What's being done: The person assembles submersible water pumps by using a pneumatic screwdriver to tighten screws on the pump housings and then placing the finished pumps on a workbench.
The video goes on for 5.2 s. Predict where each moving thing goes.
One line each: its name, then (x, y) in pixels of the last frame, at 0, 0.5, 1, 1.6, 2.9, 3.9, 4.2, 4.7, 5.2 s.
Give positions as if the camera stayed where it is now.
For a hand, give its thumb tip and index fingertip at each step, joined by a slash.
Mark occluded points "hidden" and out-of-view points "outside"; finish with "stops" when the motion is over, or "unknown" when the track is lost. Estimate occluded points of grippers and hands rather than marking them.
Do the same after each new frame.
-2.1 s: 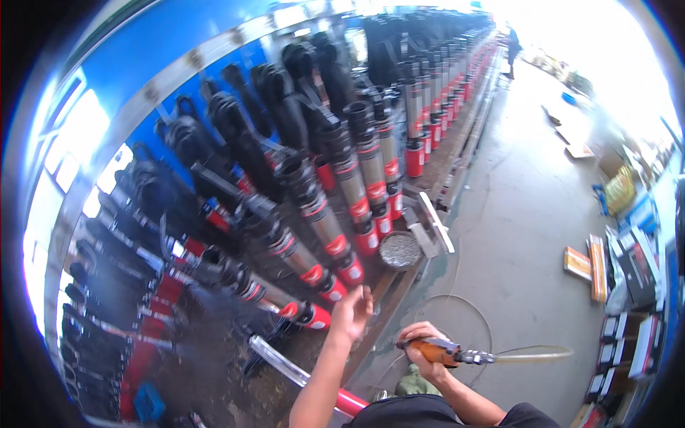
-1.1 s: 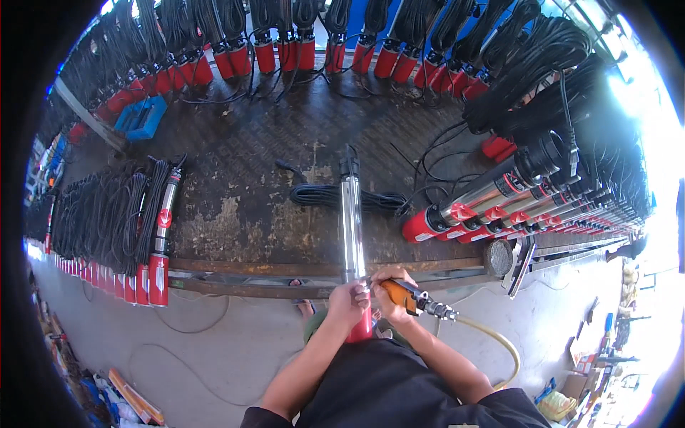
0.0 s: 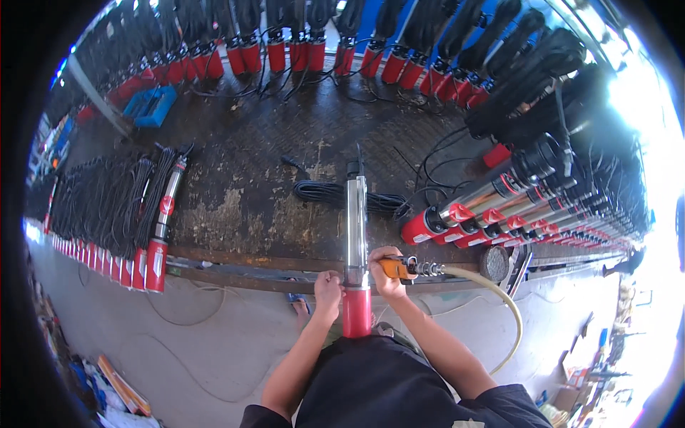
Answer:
orange pneumatic screwdriver: (398, 269) (406, 293) (399, 303) (393, 284) (413, 275) (421, 274) stops
red and steel submersible pump: (356, 251) (352, 251) (347, 250) (348, 248) (343, 246) (259, 226) (204, 215) (180, 229) (156, 232)
coiled black power cable: (342, 196) (342, 196) (342, 196) (342, 196) (342, 196) (336, 175) (234, 136) (142, 78) (111, 159)
left hand: (337, 275)/(339, 274) (348, 278)/(352, 282) (352, 274)/(352, 280) (347, 272)/(354, 273) (358, 275)/(332, 266) (271, 260)/(249, 238) (216, 240)/(197, 219) (197, 225)/(183, 214) (166, 192)/(176, 191)
right hand: (373, 264)/(375, 256) (389, 286)/(397, 274) (386, 289)/(395, 279) (378, 273)/(384, 262) (417, 263)/(400, 265) (368, 181)/(363, 167) (318, 141)/(302, 120) (218, 97)/(238, 71) (161, 138)/(158, 142)

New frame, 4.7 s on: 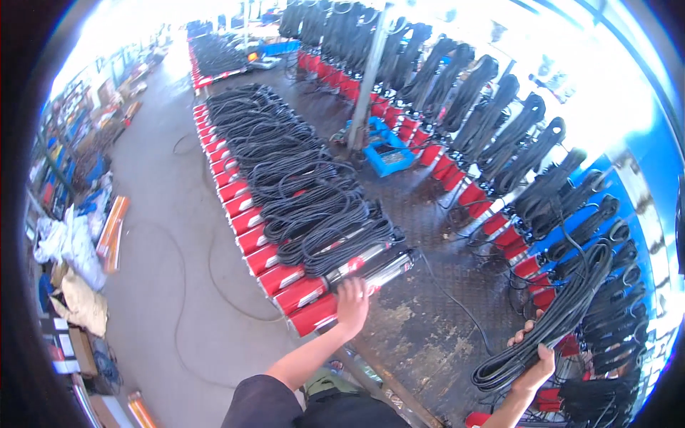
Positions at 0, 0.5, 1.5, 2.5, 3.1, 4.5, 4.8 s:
red and steel submersible pump: (351, 292) (349, 290) (369, 287) (425, 338) stops
coiled black power cable: (554, 319) (459, 285) (372, 264) (424, 315) stops
coiled black power cable: hidden hidden hidden (622, 393) (615, 387) (469, 383) (469, 383)
left hand: (363, 300)/(361, 282) (392, 279)/(397, 284) (319, 271)/(314, 262) outside/(596, 413) outside outside outside
right hand: (541, 346)/(540, 311) (471, 289)/(451, 270) (340, 289)/(369, 277) outside (575, 379)/(587, 392) (495, 360)/(490, 361) (459, 396)/(445, 393)

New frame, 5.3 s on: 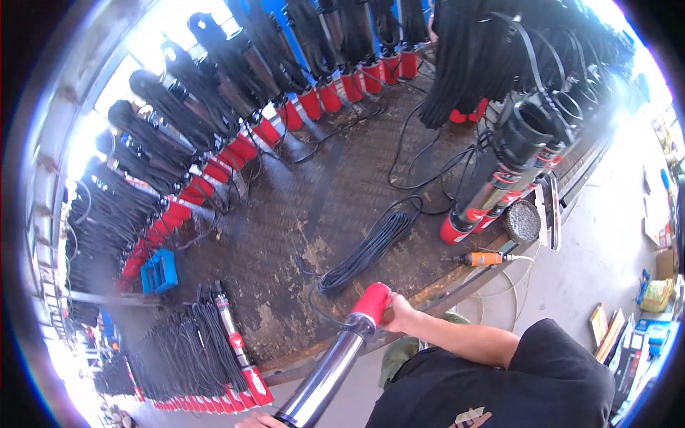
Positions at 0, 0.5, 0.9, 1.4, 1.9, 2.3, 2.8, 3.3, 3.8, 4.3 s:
red and steel submersible pump: (334, 362) (416, 367) (476, 356) (451, 362) (451, 362) (447, 374) (444, 370) (441, 373) (436, 372) (368, 301)
thin metal strainer strip: hidden hidden hidden (540, 198) (467, 274) (430, 325) (428, 331) (426, 331) (420, 329) (411, 312)
left hand: outside outside outside (368, 351)/(376, 355) (408, 291)/(421, 258) (391, 323)/(396, 305) (404, 348)/(417, 331) (414, 351)/(418, 330) (419, 354)/(413, 330) (392, 317)/(383, 307)
right hand: (390, 286)/(381, 294) (399, 295)/(385, 311) (504, 256)/(502, 254) (535, 211)/(545, 210) (477, 270)/(475, 277) (435, 306)/(440, 284) (447, 339)/(436, 326) (453, 348)/(438, 330) (442, 338)/(417, 319) (398, 317)/(386, 277)

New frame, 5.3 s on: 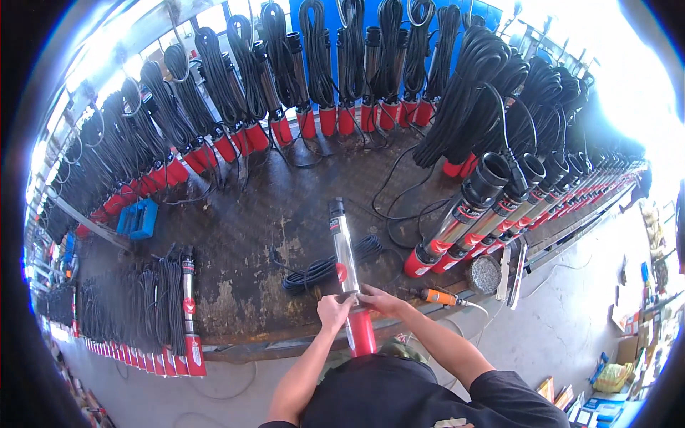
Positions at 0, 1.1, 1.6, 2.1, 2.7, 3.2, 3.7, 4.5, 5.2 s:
orange pneumatic screwdriver: (440, 297) (440, 297) (440, 297) (440, 297) (440, 297) (440, 297) (439, 299) (422, 294) (403, 281)
left hand: (355, 298)/(347, 299) (368, 319)/(344, 299) (354, 303)/(346, 302) (362, 300)/(343, 292) stops
right hand: (358, 296)/(353, 287) (354, 299)/(355, 298) (356, 296)/(358, 300) (443, 281)/(444, 279) (474, 276)/(476, 274) (364, 295)/(363, 289) (428, 290)/(419, 296) (412, 283)/(410, 269) (385, 277)/(389, 269)

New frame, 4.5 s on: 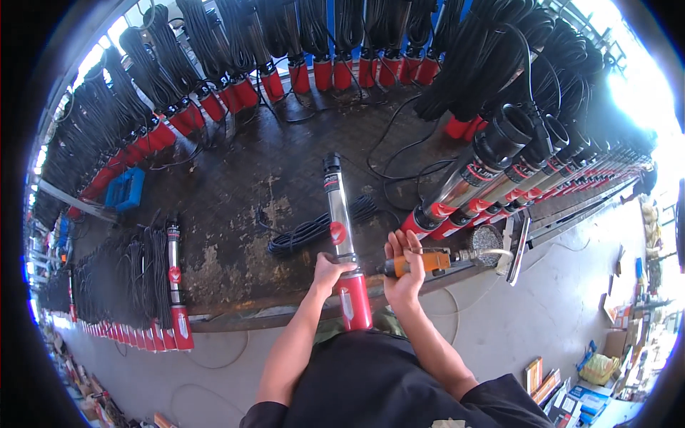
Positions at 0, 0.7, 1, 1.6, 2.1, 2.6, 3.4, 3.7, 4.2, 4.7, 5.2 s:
orange pneumatic screwdriver: (420, 263) (398, 247) (398, 246) (397, 247) (395, 246) (392, 250) (396, 250) (447, 263) (490, 348) (513, 343) (539, 326)
left hand: (353, 265)/(335, 256) (354, 265)/(336, 257) (354, 265)/(335, 257) (354, 265)/(335, 258) (354, 265)/(336, 257) (353, 265)/(336, 258) (350, 264)/(334, 258) (345, 260)/(335, 252) (470, 247)/(473, 243) (474, 235)/(471, 236) (419, 267)/(422, 276)
right hand: (409, 250)/(406, 233) (378, 241)/(383, 232) (378, 240)/(385, 232) (377, 240)/(384, 233) (376, 240)/(383, 233) (372, 242)/(379, 236) (366, 244)/(369, 241) (384, 246)/(390, 243) (438, 325)/(450, 321) (463, 322)/(472, 319) (486, 313)/(492, 305)

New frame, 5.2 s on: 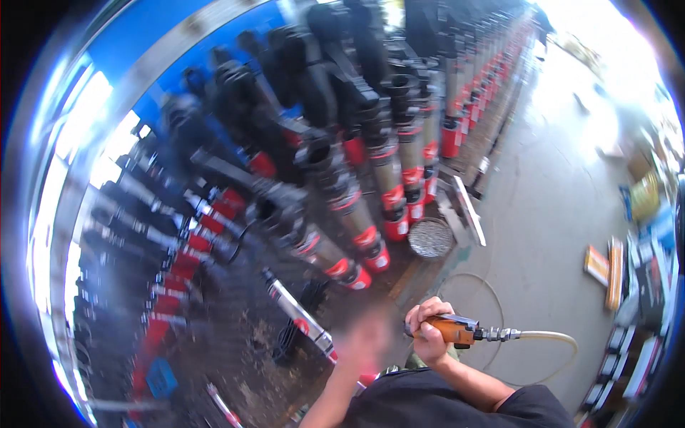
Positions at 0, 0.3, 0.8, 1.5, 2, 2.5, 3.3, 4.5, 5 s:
orange pneumatic screwdriver: (449, 331) (407, 341) (367, 323) (348, 322) (404, 314) (465, 334) (434, 317) (284, 282) (287, 277)
red and steel submersible pump: (312, 332) (312, 332) (316, 321) (321, 327) (325, 333) (325, 342) (325, 342) (325, 333) (324, 335)
thin metal strainer strip: hidden hidden hidden (333, 339) hidden hidden (344, 356) stops
left hand: (371, 313)/(378, 318) (352, 343)/(359, 340) (340, 343)/(344, 341) (316, 338)/(322, 342) (345, 335)/(336, 348) (427, 256)/(423, 257) (375, 300)/(384, 307) (291, 296)/(290, 294) (290, 327)/(289, 321)
right hand: (425, 327)/(428, 315) (384, 341)/(384, 330) (346, 329)/(345, 323) (332, 328)/(331, 324) (386, 315)/(388, 307) (447, 327)/(450, 323) (412, 315)/(415, 301) (276, 287)/(271, 282) (279, 278)/(274, 273)

